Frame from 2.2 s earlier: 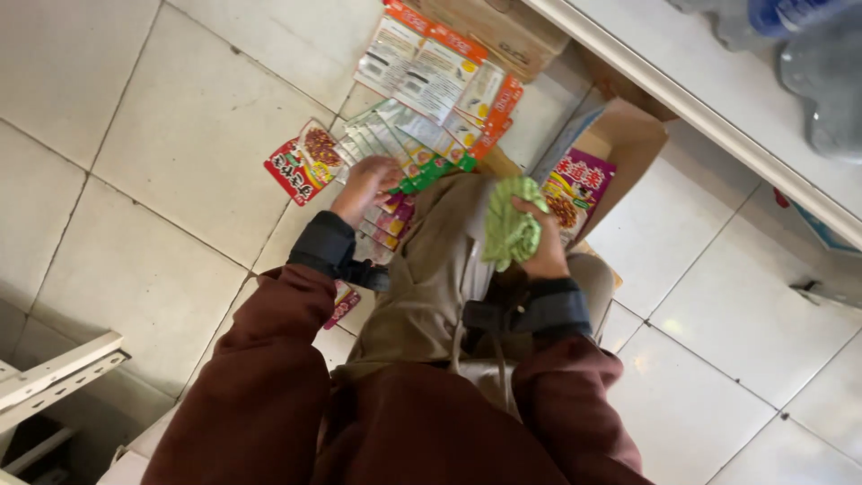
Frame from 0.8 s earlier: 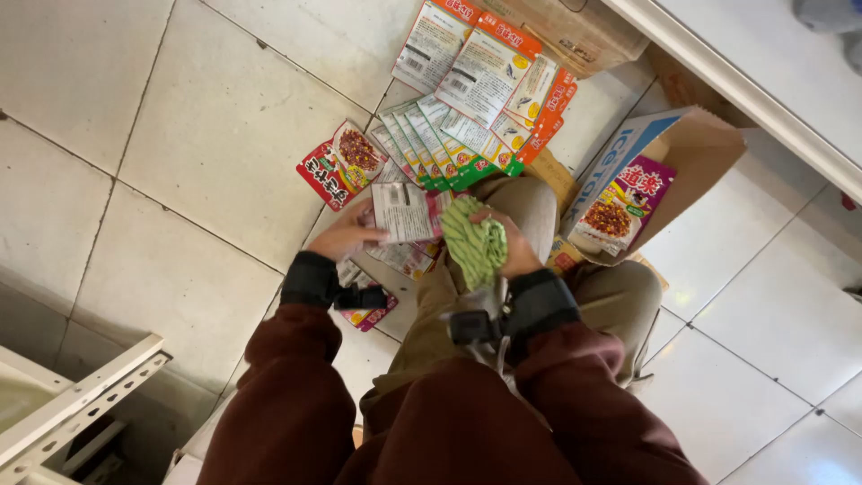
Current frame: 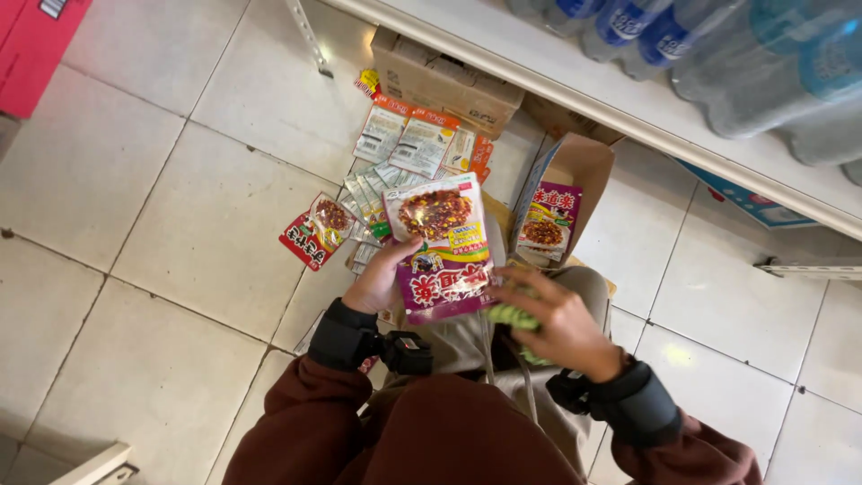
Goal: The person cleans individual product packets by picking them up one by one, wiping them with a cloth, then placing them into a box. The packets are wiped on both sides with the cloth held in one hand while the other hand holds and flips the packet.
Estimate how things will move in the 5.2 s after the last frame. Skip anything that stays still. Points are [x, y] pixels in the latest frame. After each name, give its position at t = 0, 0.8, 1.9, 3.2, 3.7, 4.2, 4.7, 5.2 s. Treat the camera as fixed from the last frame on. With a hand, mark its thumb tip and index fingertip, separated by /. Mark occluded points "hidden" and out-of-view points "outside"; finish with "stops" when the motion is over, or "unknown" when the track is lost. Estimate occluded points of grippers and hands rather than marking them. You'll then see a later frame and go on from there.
green cloth: [515, 319] [494, 299] [488, 324] [553, 274] [496, 319] [538, 274] [502, 284] [487, 326]
purple seasoning packet: [440, 248] [479, 250] [476, 243] [457, 241] [508, 247] [484, 277] [474, 258] [475, 251]
left hand: [419, 238]/[440, 226] [417, 254]/[478, 238] [421, 257]/[486, 248] [455, 265]/[465, 244] [465, 265]/[497, 252] [438, 270]/[485, 246] [411, 262]/[475, 243] [407, 256]/[471, 242]
right hand: [516, 330]/[496, 291] [485, 325]/[473, 299] [479, 336]/[466, 315] [547, 263]/[545, 242] [489, 346]/[479, 317] [533, 288]/[541, 255] [504, 306]/[499, 277] [481, 342]/[466, 323]

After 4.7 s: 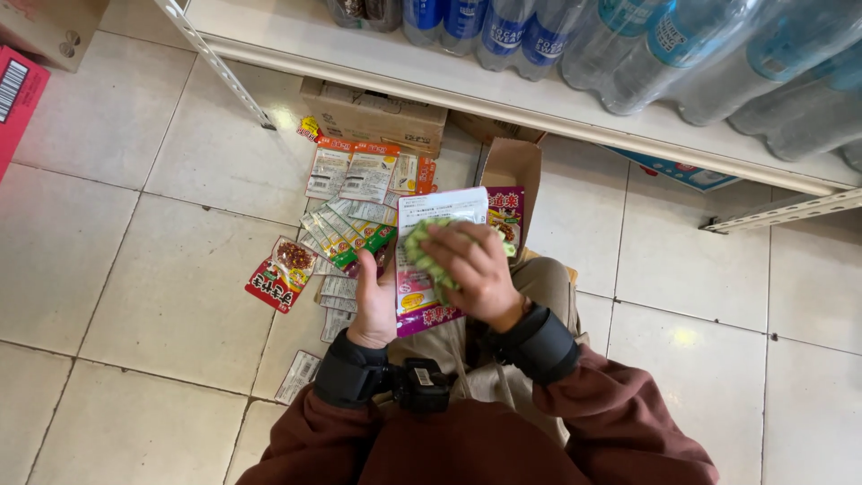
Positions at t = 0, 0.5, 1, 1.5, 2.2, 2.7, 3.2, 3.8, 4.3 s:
green cloth: [434, 251] [427, 292] [447, 238] [458, 285] [551, 229] [570, 193] [457, 197] [379, 261] [376, 257]
purple seasoning packet: [435, 261] [434, 253] [448, 282] [431, 252] [516, 205] [531, 211] [522, 211] stops
purple seasoning packet: hidden hidden hidden hidden hidden hidden [372, 274] [372, 274] [348, 264]
left hand: [356, 252]/[417, 232] [353, 249]/[413, 231] [385, 257]/[438, 242] [374, 230]/[429, 220] [538, 215]/[531, 219] [533, 206]/[537, 208] [352, 216]/[364, 219] [353, 269]/[347, 271] [356, 273]/[354, 277]
right hand: [443, 275]/[426, 241] [427, 311]/[404, 289] [452, 263]/[440, 225] [455, 314]/[451, 274] [540, 208]/[549, 202] [557, 198]/[575, 183] [454, 199]/[459, 170] [385, 271]/[375, 241] [381, 264]/[372, 235]

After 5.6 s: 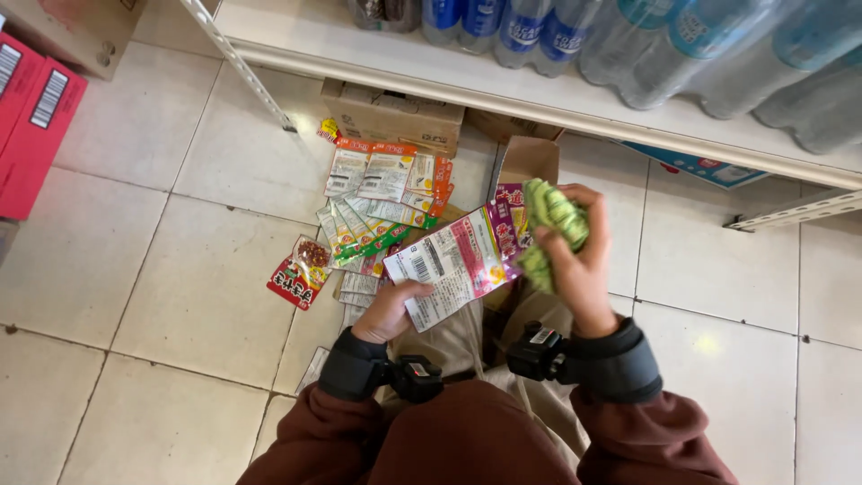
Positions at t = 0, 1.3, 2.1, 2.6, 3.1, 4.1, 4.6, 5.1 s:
green cloth: [551, 229] [499, 247] [528, 222] [469, 282] [488, 260] [580, 263] [491, 295] [506, 254]
purple seasoning packet: [451, 268] [497, 253] [493, 269] [494, 234] [489, 242] [495, 288] [516, 243] [500, 270]
left hand: [428, 286]/[444, 260] [407, 258]/[466, 230] [431, 260]/[476, 241] [421, 251]/[472, 246] [415, 257]/[471, 231] [458, 297]/[470, 282] [448, 266]/[493, 259] [440, 289]/[485, 252]
right hand: [529, 235]/[542, 202] [489, 275]/[486, 234] [523, 230]/[529, 199] [468, 302]/[457, 270] [475, 283]/[490, 240] [560, 261]/[569, 243] [485, 310]/[480, 282] [508, 274]/[500, 243]

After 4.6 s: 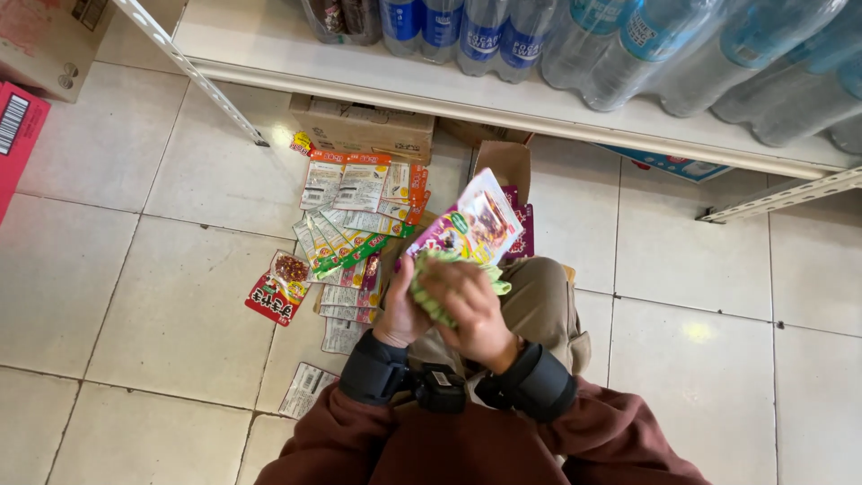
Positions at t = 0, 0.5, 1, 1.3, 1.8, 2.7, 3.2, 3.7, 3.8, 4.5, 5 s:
green cloth: [444, 284] [459, 244] [477, 233] [449, 289] [502, 240] [560, 232] [558, 219] [496, 211] [450, 216] [379, 261] [398, 242]
purple seasoning packet: [467, 233] [450, 258] [447, 265] [454, 241] [453, 278] [536, 216] [530, 215] stops
purple seasoning packet: [346, 276] [346, 276] [346, 276] [346, 276] [346, 276] [346, 276] [346, 276] [346, 276] [346, 276] [347, 274] [347, 256]
left hand: [408, 259]/[453, 254] [396, 280]/[444, 246] [410, 278]/[439, 249] [405, 270]/[440, 256] [416, 273]/[442, 259] [523, 228]/[517, 218] [528, 223]/[519, 216] [360, 211]/[364, 207] [327, 232]/[332, 229] [322, 264]/[321, 256] [325, 284]/[331, 262]
right hand: [441, 300]/[432, 271] [463, 265]/[451, 233] [479, 259]/[474, 221] [439, 298]/[425, 269] [498, 238]/[503, 213] [554, 223]/[563, 212] [548, 212]/[561, 204] [499, 200]/[496, 193] [449, 211]/[443, 203] [380, 254]/[374, 240] [392, 245]/[386, 230]

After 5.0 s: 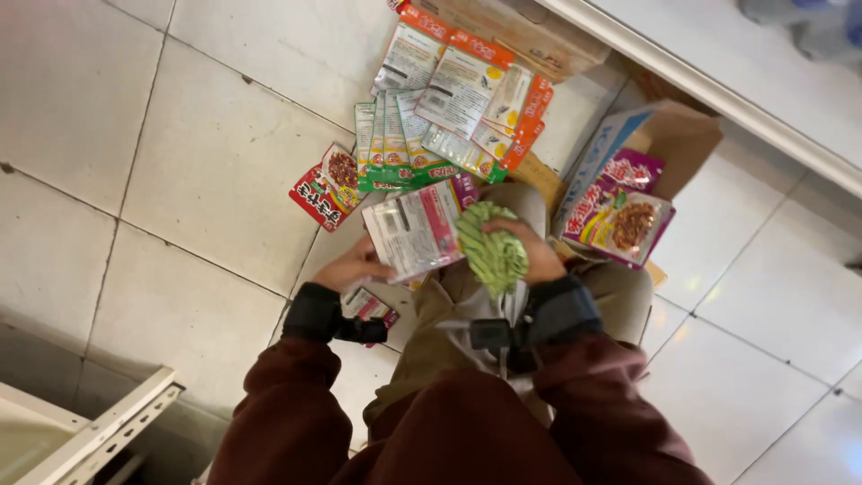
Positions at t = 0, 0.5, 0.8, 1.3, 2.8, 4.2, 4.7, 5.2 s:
green cloth: [492, 247] [669, 308] [603, 378] [622, 406] [653, 399] [656, 398] [617, 398] [579, 431]
purple seasoning packet: [419, 228] [529, 251] [598, 242] [649, 280] [611, 305] [568, 293] [568, 301] [605, 333]
left hand: [392, 270]/[398, 231] [521, 309]/[537, 279] [554, 340]/[582, 300] [571, 348]/[614, 305] [538, 327]/[603, 294] [576, 317]/[592, 279] [548, 312]/[591, 298] [615, 357]/[646, 407]
right hand: [484, 248]/[479, 225] [657, 304]/[716, 273] [579, 384]/[607, 373] [602, 401]/[626, 398] [620, 394]/[652, 395] [648, 394]/[680, 366] [606, 399]/[622, 395] [553, 434]/[569, 437]

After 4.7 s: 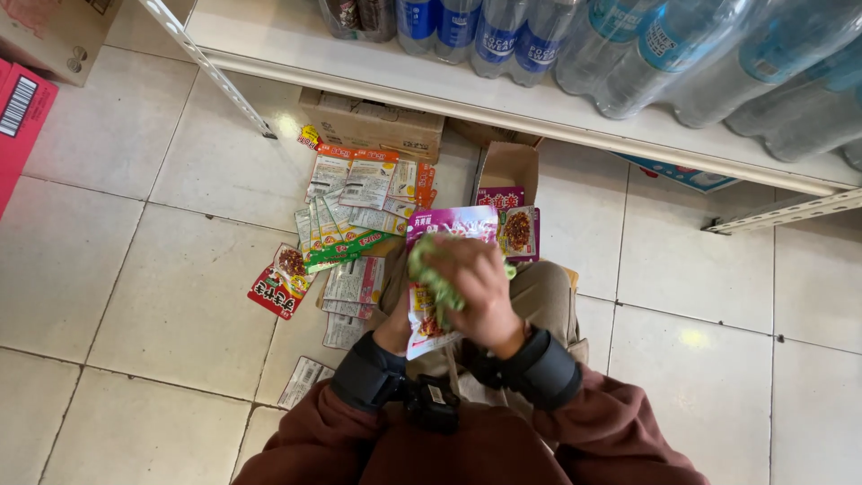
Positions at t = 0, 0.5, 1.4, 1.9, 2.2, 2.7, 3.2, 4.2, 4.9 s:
green cloth: [436, 272] [418, 308] [449, 240] [431, 270] [413, 279] [457, 238] [461, 270] [550, 213] [559, 204]
purple seasoning packet: [448, 273] [443, 254] [427, 276] [419, 260] [428, 252] [430, 269] [430, 252] [527, 199] [522, 210]
left hand: [416, 266]/[455, 257] [439, 254]/[452, 267] [399, 265]/[435, 261] [392, 269]/[417, 258] [391, 263]/[422, 256] [398, 274]/[425, 265] [387, 234]/[436, 234] [532, 224]/[532, 217] [474, 185]/[476, 187]
right hand: [440, 285]/[427, 257] [410, 329]/[398, 300] [454, 255]/[443, 220] [443, 279]/[425, 250] [423, 294]/[401, 263] [458, 255]/[450, 223] [461, 269]/[462, 243] [545, 207]/[559, 196] [550, 192]/[553, 183]

